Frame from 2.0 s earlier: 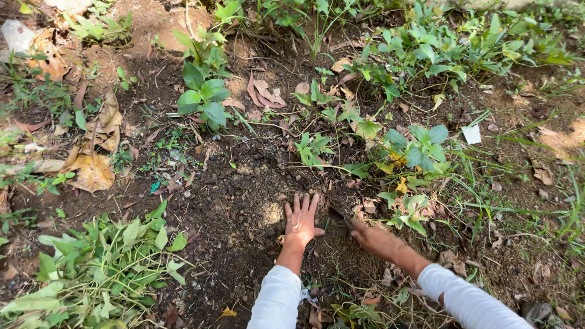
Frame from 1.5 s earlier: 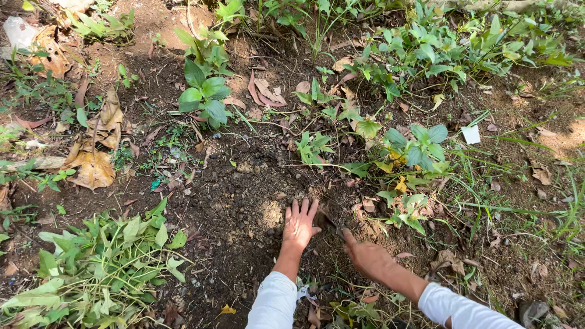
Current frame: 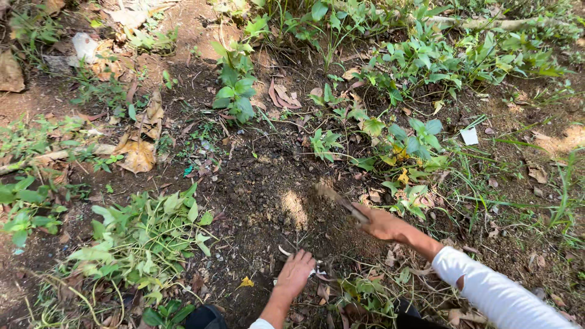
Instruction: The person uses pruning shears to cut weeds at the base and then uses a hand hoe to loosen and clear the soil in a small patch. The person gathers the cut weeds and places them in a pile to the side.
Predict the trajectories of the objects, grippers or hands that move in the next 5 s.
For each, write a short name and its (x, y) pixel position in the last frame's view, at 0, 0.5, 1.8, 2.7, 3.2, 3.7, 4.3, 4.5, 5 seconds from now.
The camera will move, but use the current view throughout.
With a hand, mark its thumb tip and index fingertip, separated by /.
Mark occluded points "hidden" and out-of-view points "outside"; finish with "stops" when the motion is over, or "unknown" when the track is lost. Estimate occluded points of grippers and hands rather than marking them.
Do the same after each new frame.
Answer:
small metal hand trowel with wooden handle: (346, 205) (332, 235) (326, 219) (319, 238) (325, 249) (324, 263) (298, 242) (294, 251) (292, 241)
knotted white plastic strip: (315, 272) (325, 299) (328, 300) (322, 304) (323, 304) (272, 241) (301, 311) (291, 289) (291, 289)
left hand: (305, 267)/(312, 258) (313, 304)/(316, 299) (315, 252)/(303, 254) (316, 295)/(319, 299) (296, 306)/(303, 294) (266, 248)/(262, 244) (294, 291)/(296, 287) (274, 286)/(278, 277) (267, 264)/(252, 239)
right hand: (355, 225)/(350, 211) (333, 246)/(331, 229) (333, 236)/(333, 222) (314, 256)/(324, 235) (322, 274)/(332, 254) (321, 290)/(333, 272) (312, 268)/(315, 248) (311, 269)/(309, 251) (303, 256)/(302, 242)

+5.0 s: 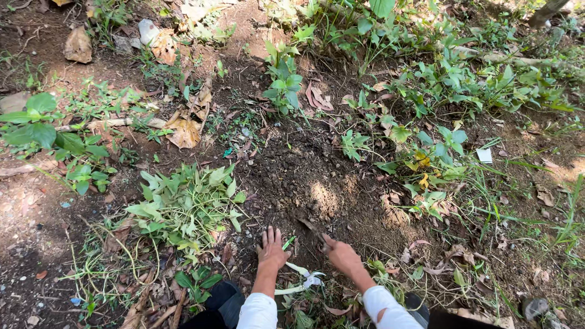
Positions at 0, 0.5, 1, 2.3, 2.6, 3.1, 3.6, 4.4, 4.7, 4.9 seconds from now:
small metal hand trowel with wooden handle: (316, 233) (310, 234) (316, 222) (292, 224) (300, 216) (285, 218) (314, 230) (312, 215) (314, 238) (310, 240)
right hand: (326, 247)/(325, 235) (330, 252)/(318, 235) (322, 237)/(319, 228) (300, 243)/(299, 228) (307, 237)/(307, 226) (291, 229)/(291, 219) (327, 243)/(324, 232) (321, 234)/(320, 232) (322, 246)/(332, 250) (326, 257)/(314, 239)

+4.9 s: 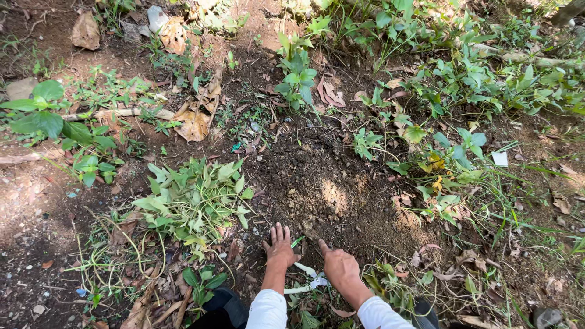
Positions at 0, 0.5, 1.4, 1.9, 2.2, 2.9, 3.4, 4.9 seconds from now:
small metal hand trowel with wooden handle: (318, 240) (323, 229) (327, 245) (339, 242) (336, 241) (358, 255) (351, 266) (341, 238)
knotted white plastic strip: (314, 281) (314, 281) (314, 281) (314, 281) (314, 281) (300, 284) (327, 267) (327, 267)
left hand: (300, 258)/(285, 224) (299, 260)/(286, 223) (300, 260)/(285, 223) (301, 260)/(285, 224) (301, 259)/(284, 223) (337, 272)/(333, 261) (318, 249)/(303, 229) (321, 210)/(307, 204)
right hand: (334, 258)/(322, 239) (335, 245)/(332, 236) (340, 265)/(337, 250) (353, 256)/(350, 243) (352, 259)/(340, 240) (367, 264)/(361, 250) (353, 274)/(348, 275) (342, 249)/(340, 233)

